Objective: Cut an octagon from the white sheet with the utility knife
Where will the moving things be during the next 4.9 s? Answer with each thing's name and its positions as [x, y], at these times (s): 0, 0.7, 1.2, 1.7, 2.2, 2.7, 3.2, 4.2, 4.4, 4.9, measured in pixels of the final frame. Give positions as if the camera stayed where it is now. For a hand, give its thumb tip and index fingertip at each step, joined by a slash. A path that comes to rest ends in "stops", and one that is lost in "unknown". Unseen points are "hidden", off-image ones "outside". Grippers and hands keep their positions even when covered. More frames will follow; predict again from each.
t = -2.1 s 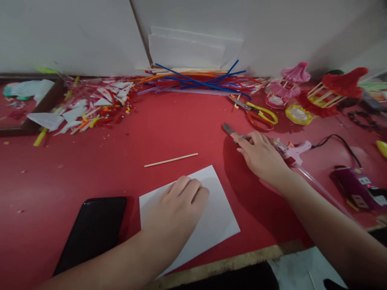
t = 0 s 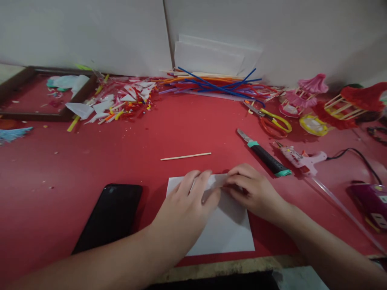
left hand: [208, 199]/[217, 188] [213, 218]/[223, 203] [212, 217]/[222, 205] [212, 218]/[222, 205] [215, 219]/[224, 205] [213, 220]/[223, 204] [212, 220]/[224, 203] [216, 218]/[225, 201] stops
right hand: [228, 185]/[225, 188] [225, 187]/[222, 189] [233, 186]/[233, 188] [230, 185]/[228, 188] [231, 185]/[226, 188] [243, 174]/[238, 176] [231, 185]/[228, 189] [232, 185]/[229, 186] [236, 183]/[233, 182] [258, 156]/[259, 150]

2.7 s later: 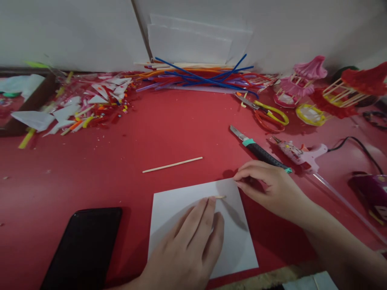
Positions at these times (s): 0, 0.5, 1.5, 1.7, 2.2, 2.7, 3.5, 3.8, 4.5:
black and teal utility knife: [259, 151] [259, 151] [259, 151] [259, 151] [259, 151] [259, 151] [250, 182] [251, 184] [251, 188]
right hand: [241, 181]/[235, 183] [228, 195]/[225, 199] [229, 195]/[226, 197] [234, 191]/[230, 192] [256, 159]/[256, 151] [261, 156]/[258, 142] [260, 189]/[229, 185] [259, 189]/[230, 189] [261, 195]/[231, 193]

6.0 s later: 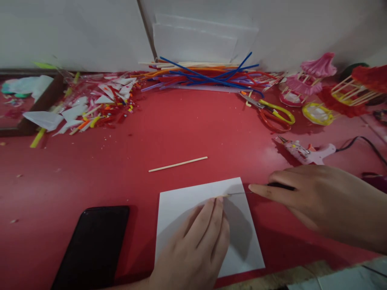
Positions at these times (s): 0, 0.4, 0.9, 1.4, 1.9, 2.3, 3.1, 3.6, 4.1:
black and teal utility knife: hidden [274, 183] [255, 188] [261, 188] [268, 187] [270, 187] [263, 151] [259, 149] [253, 149]
short wooden stick piece: [221, 197] [221, 196] [219, 198] [219, 197] [219, 197] [219, 197] [217, 204] [216, 209] [214, 208]
left hand: [221, 242]/[226, 220] [221, 239]/[227, 217] [223, 241]/[227, 218] [221, 242]/[227, 218] [222, 242]/[226, 223] [222, 242]/[226, 222] [219, 222]/[227, 209] [213, 208]/[218, 211] [207, 203]/[207, 211]

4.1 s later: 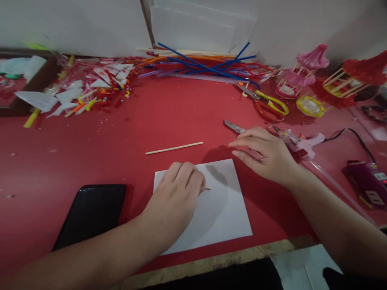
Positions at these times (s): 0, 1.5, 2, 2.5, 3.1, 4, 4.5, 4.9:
white sheet: [199, 204] [201, 204] [220, 183] [217, 136] [219, 140] [217, 144] [222, 161] [212, 172]
short wooden stick piece: [206, 188] [187, 165] [157, 163] [147, 150] [154, 151] [166, 156] [159, 153] [154, 151]
left hand: [200, 184]/[200, 192] [205, 179]/[188, 175] [194, 171]/[172, 172] [186, 156]/[160, 162] [197, 165]/[166, 167] [207, 173]/[190, 157] [195, 163]/[182, 150] [191, 160]/[176, 153]
right hand: [237, 152]/[229, 147] [235, 182]/[248, 177] [248, 147]/[247, 155] [275, 127]/[241, 134] [265, 142]/[258, 139] [263, 137]/[259, 138] [254, 136]/[253, 144] [243, 159]/[243, 164]

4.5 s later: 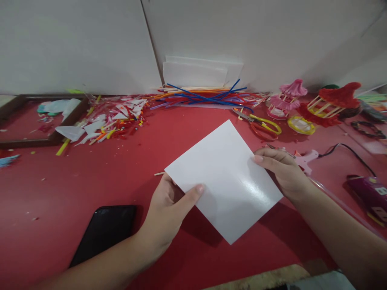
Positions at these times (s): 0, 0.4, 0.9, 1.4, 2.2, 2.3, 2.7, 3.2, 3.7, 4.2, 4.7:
white sheet: [225, 180] [217, 191] [217, 191] [222, 186] [222, 209] [223, 215] [221, 231] [221, 230] [221, 230] [219, 228] [219, 226]
short wooden stick piece: [170, 175] [166, 173] [165, 173] [165, 171] [165, 169] [164, 173] [198, 186] [219, 200] [217, 204] stops
left hand: [201, 182]/[189, 170] [197, 180]/[184, 173] [195, 181]/[181, 178] [203, 180]/[192, 172] [191, 174]/[173, 179] [186, 173]/[177, 180] [203, 189]/[209, 197] [207, 202]/[213, 204] [208, 204]/[213, 205] [215, 239]/[220, 227] [213, 236]/[220, 223]
right hand: [251, 156]/[252, 163] [244, 177]/[245, 182] [247, 186]/[242, 192] [242, 161]/[240, 163] [239, 170]/[235, 169] [238, 171]/[233, 171] [233, 179]/[226, 178] [230, 201]/[228, 196] [226, 207]/[223, 209] [224, 201]/[226, 210] [221, 202]/[227, 212]

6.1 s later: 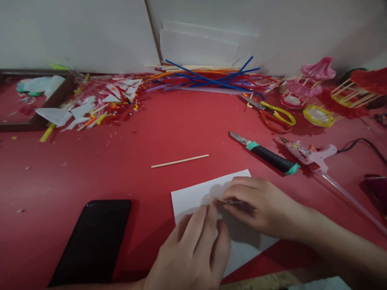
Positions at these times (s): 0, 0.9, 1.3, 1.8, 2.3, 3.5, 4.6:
left hand: [213, 237]/[221, 224] [218, 236]/[221, 226] [216, 237]/[221, 222] [215, 239]/[221, 224] [217, 240]/[221, 223] [221, 235]/[222, 212] [222, 232]/[223, 208]
right hand: [229, 203]/[228, 207] [246, 171]/[243, 171] [226, 204]/[228, 208] [227, 200]/[229, 209] [226, 201]/[228, 208] [229, 199]/[235, 211] [259, 153]/[251, 141]

